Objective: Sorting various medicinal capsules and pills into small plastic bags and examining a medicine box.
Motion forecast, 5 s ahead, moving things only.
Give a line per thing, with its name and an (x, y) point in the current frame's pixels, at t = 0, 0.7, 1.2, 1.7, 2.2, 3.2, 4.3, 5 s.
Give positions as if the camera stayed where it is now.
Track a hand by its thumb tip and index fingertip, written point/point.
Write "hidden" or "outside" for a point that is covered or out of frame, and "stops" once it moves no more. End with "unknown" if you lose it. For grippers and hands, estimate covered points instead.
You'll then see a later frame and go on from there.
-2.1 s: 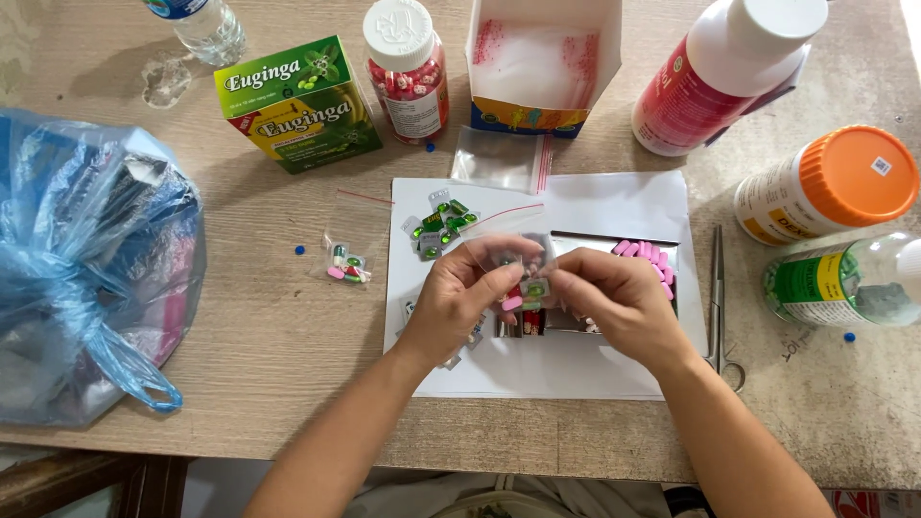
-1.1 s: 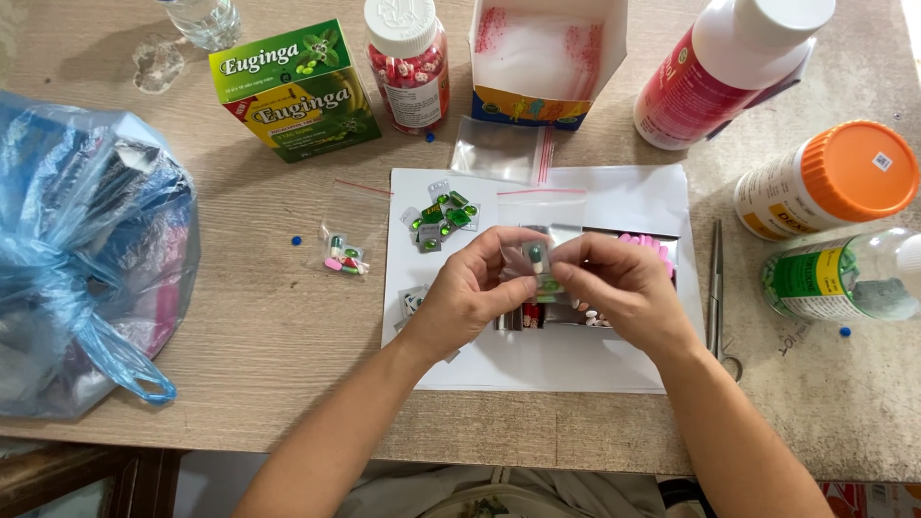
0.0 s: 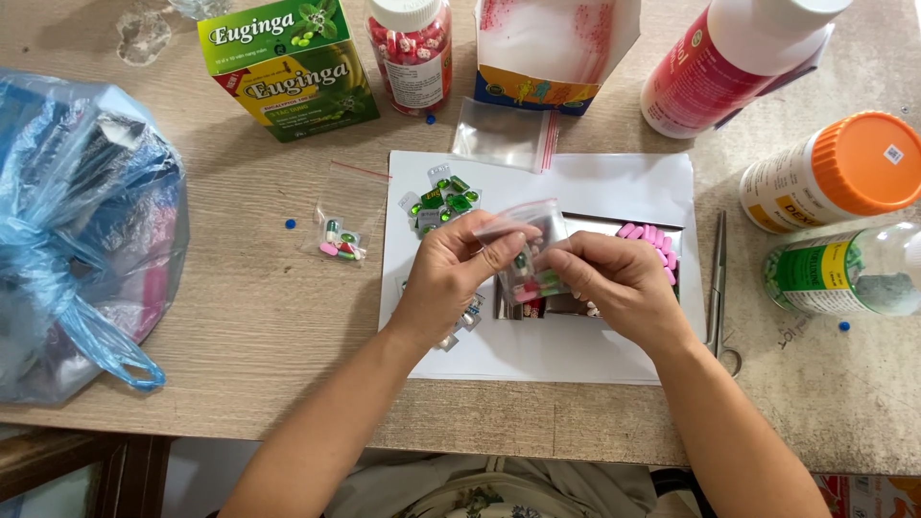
small zip bag of pills: (528, 256) (534, 230) (531, 235) (531, 274) (524, 300) (524, 301) (328, 239) (328, 239)
left hand: (513, 240)/(526, 237) (522, 244)/(534, 226) (517, 241)/(532, 235) (527, 259)/(531, 258) (533, 266)/(537, 269) (533, 274)/(527, 275) (270, 137)/(265, 130) (279, 95)/(136, 31)
right hand: (558, 261)/(542, 264) (546, 283)/(534, 268) (551, 270)/(545, 262) (563, 253)/(558, 255) (561, 260)/(557, 260) (567, 272)/(579, 279) (578, 242)/(568, 250) (573, 242)/(563, 246)

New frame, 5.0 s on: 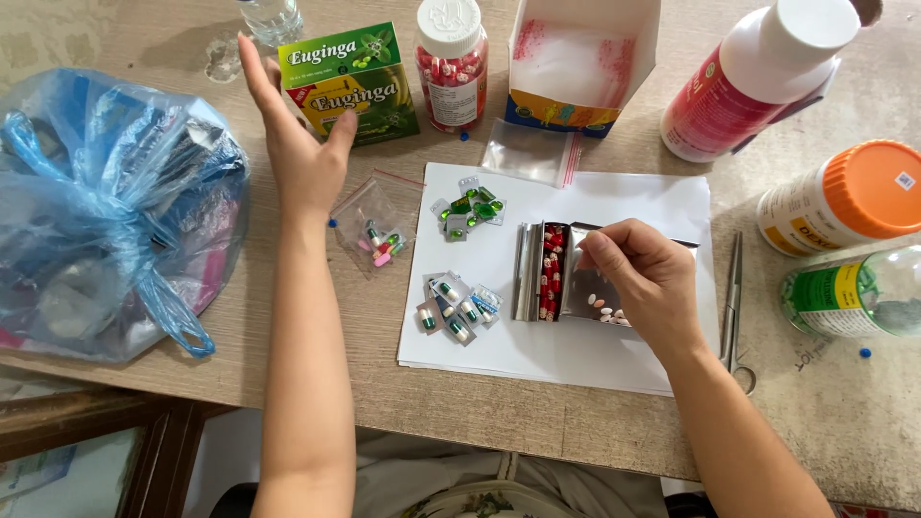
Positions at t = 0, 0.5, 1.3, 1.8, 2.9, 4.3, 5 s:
green Euginga medicine box: (348, 88) (475, 148) (566, 267) (557, 252) (590, 298) (594, 295) (594, 282)
steel scissors: (732, 317) (732, 317) (732, 317) hidden (758, 354) (600, 434) (745, 318)
left hand: (345, 109)/(245, 54) (379, 134)/(377, 78) (504, 250)/(563, 218) (489, 237)/(554, 217) (568, 360)/(603, 293) (575, 350)/(598, 285) (588, 352)/(577, 259)
right hand: (594, 244)/(585, 249) (608, 261)/(599, 218) (548, 325)/(593, 225) (647, 282)/(662, 214) (757, 413)/(777, 391) outside/(581, 474) (721, 365)/(757, 342)

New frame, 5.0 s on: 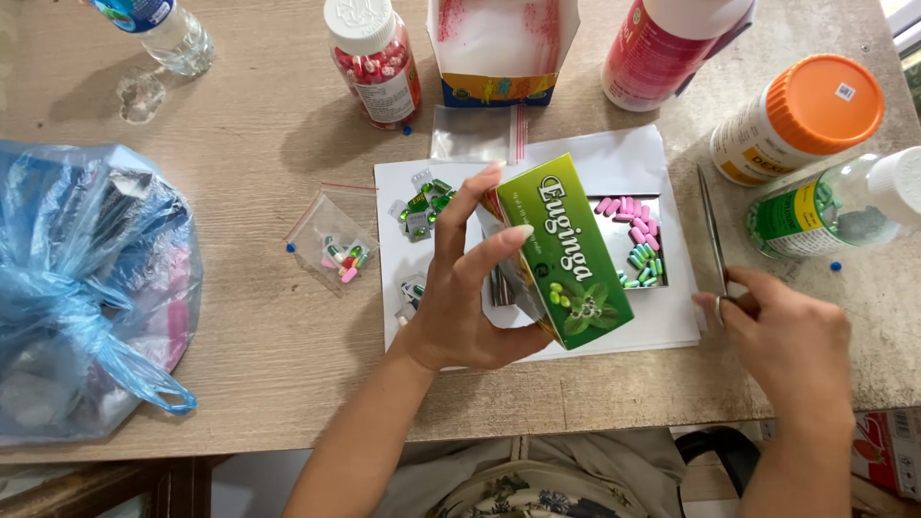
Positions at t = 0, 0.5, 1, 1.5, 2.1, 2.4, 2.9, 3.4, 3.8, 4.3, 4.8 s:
green Euginga medicine box: (554, 253) (566, 256) (570, 242) (542, 216) (538, 223) (544, 230) (528, 216) (520, 214) (517, 211) (521, 200) (528, 194)
steel scissors: (717, 252) (712, 232) stops
left hand: (563, 325)/(526, 237) (571, 338)/(548, 232) (566, 308)/(579, 225) (552, 279)/(493, 199) (509, 234)/(457, 147) (496, 227)/(475, 143) (472, 216)/(451, 158) (453, 202)/(445, 154) (454, 202)/(443, 149) (460, 223)/(432, 134) (483, 253)/(442, 140)
right hand: (700, 303)/(732, 273) (674, 267)/(679, 220) (620, 266)/(631, 195) (587, 241)/(580, 154) (586, 210)/(577, 162) (599, 181)/(584, 140) (564, 207)/(575, 120) (558, 202)/(570, 123) (563, 225)/(569, 119) (570, 221)/(578, 115) (575, 215)/(587, 118)

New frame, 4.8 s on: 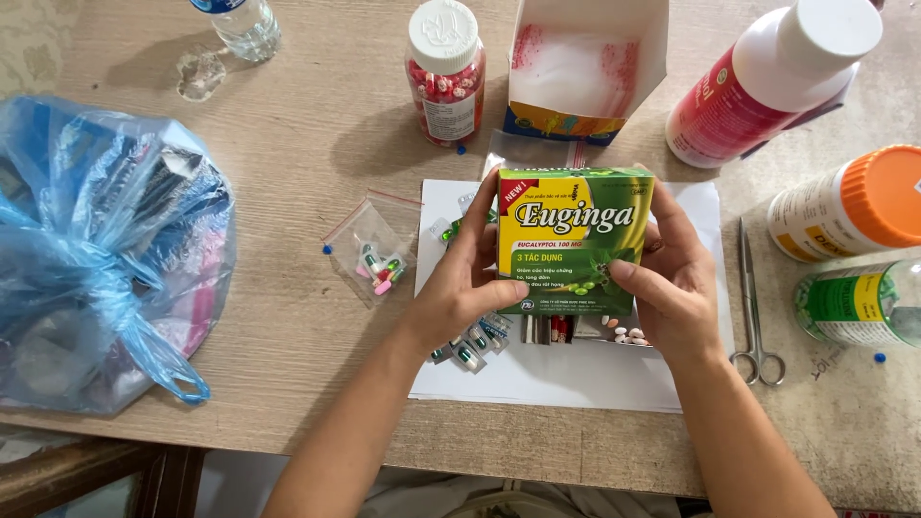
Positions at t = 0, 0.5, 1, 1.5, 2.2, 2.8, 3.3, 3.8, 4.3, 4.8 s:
left hand: (518, 294)/(492, 173) (509, 287)/(489, 175) (506, 285)/(490, 177) (477, 255)/(439, 183) (511, 286)/(460, 203) (523, 241)/(493, 162) (512, 257)/(508, 193) (515, 273)/(508, 191) stops
right hand: (617, 271)/(641, 175) (618, 270)/(641, 177) (614, 273)/(639, 179) (619, 268)/(639, 174) (616, 260)/(637, 159) (625, 271)/(652, 176) (644, 253)/(655, 179) (639, 249)/(654, 175) stops

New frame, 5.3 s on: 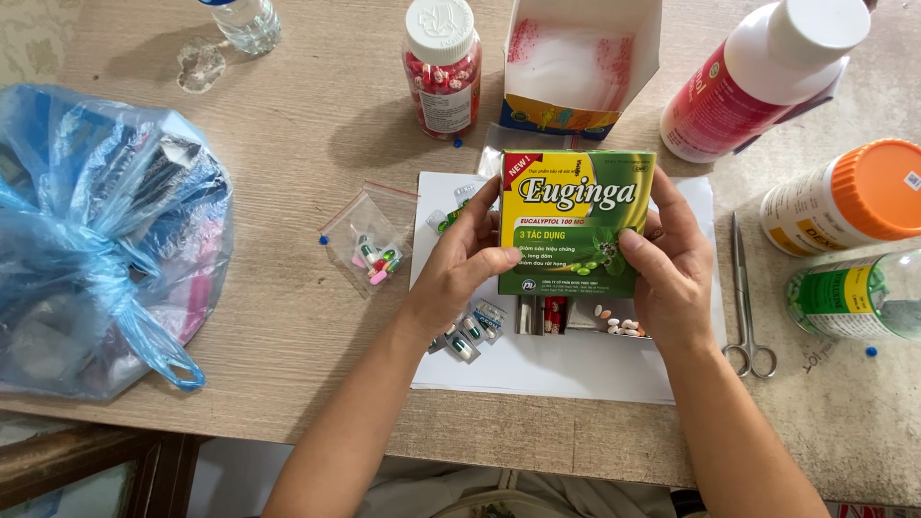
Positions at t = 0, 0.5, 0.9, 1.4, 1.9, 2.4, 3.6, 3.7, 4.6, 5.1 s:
green Euginga medicine box: (574, 223) (575, 223) (575, 224) (573, 223) (573, 223) (584, 253) (454, 160) (456, 161) (571, 186) (567, 187)
left hand: (510, 258)/(503, 179) (510, 258)/(503, 180) (512, 266)/(504, 181) (506, 270)/(502, 179) (511, 268)/(503, 178) (511, 232)/(534, 198) (451, 221)/(446, 139) (450, 217)/(438, 137) (541, 259)/(525, 168) (534, 244)/(521, 171)
right hand: (628, 237)/(645, 164) (628, 238)/(644, 162) (627, 237)/(646, 163) (622, 239)/(644, 163) (623, 241)/(645, 162) (670, 254)/(619, 205) (636, 235)/(616, 178) (634, 231)/(614, 181) (582, 252)/(602, 186) (580, 255)/(598, 188)

